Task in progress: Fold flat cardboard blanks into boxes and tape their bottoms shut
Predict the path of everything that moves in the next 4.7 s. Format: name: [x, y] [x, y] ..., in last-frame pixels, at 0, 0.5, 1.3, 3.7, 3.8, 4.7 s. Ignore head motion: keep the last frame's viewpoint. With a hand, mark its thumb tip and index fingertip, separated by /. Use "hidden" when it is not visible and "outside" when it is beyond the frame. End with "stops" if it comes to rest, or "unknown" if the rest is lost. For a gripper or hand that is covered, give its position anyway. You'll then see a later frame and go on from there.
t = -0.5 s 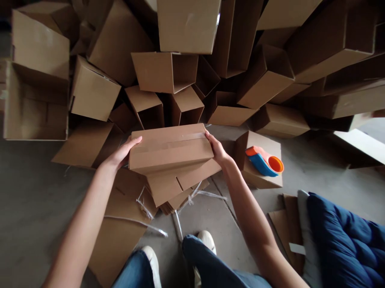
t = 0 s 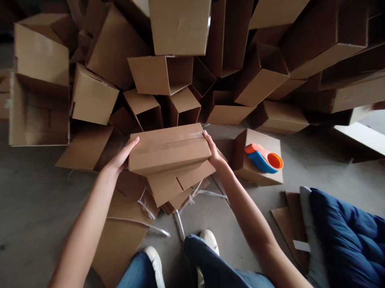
slotted cardboard box blank: [179, 178] [179, 178] [179, 178] [176, 166] [176, 166] [167, 157]
left hand: [140, 136]/[146, 141] [109, 133]/[127, 125] [148, 164]/[132, 125] unknown

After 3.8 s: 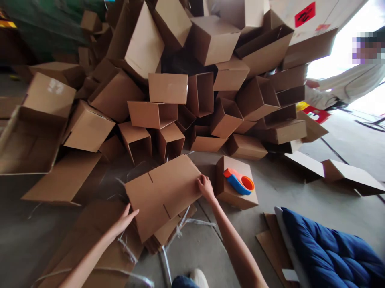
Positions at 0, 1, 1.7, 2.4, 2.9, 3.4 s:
slotted cardboard box blank: [164, 194] [155, 184] [157, 182] [154, 184] [154, 184] [150, 192]
right hand: [198, 180]/[200, 174] [209, 167]/[199, 170] [205, 165]/[203, 165] [203, 166]/[204, 162] [206, 165]/[204, 160] [193, 189]/[192, 181]

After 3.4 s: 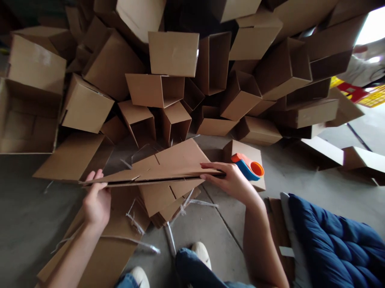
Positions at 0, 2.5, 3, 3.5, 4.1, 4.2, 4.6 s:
slotted cardboard box blank: [153, 175] [163, 176] [171, 185] [168, 189] [166, 191] [163, 191] [159, 188]
right hand: [199, 175]/[198, 166] [199, 159]/[196, 153] [203, 160]/[196, 159] [187, 167]/[187, 167] [190, 177]/[194, 146] [200, 169]/[220, 135] [205, 166]/[197, 144]

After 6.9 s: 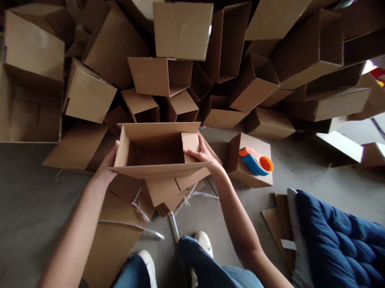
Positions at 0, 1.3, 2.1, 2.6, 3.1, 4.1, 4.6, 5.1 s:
slotted cardboard box blank: [159, 152] [160, 156] [162, 172] [170, 166] [168, 160] stops
left hand: [121, 139]/[129, 143] [143, 153]/[128, 140] [134, 163]/[123, 153] [136, 154]/[131, 144] [135, 157]/[133, 148] [135, 155]/[137, 158] [137, 158]/[137, 152] [110, 164]/[117, 164]
right hand: [182, 148]/[194, 129] [184, 154]/[192, 134] [187, 163]/[198, 140] [200, 151]/[202, 139] [198, 147]/[194, 139] [209, 180]/[200, 171] [198, 176]/[204, 173] [197, 175]/[204, 171]

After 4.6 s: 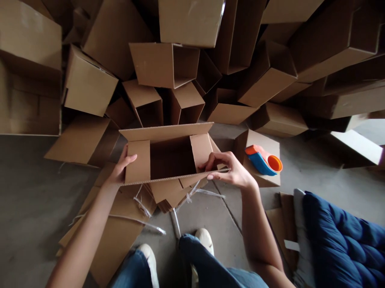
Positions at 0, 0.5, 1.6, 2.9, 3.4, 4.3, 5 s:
left hand: [138, 154]/[138, 147] [109, 160]/[117, 160] [129, 173]/[128, 181] [127, 168]/[121, 180] [131, 164]/[128, 173] [133, 161]/[127, 162] [136, 154]/[141, 142]
right hand: [203, 176]/[210, 173] [202, 175]/[210, 171] [202, 169]/[194, 154] [199, 160]/[213, 168] [197, 156]/[218, 165] [211, 150]/[208, 127] [206, 148]/[206, 126]

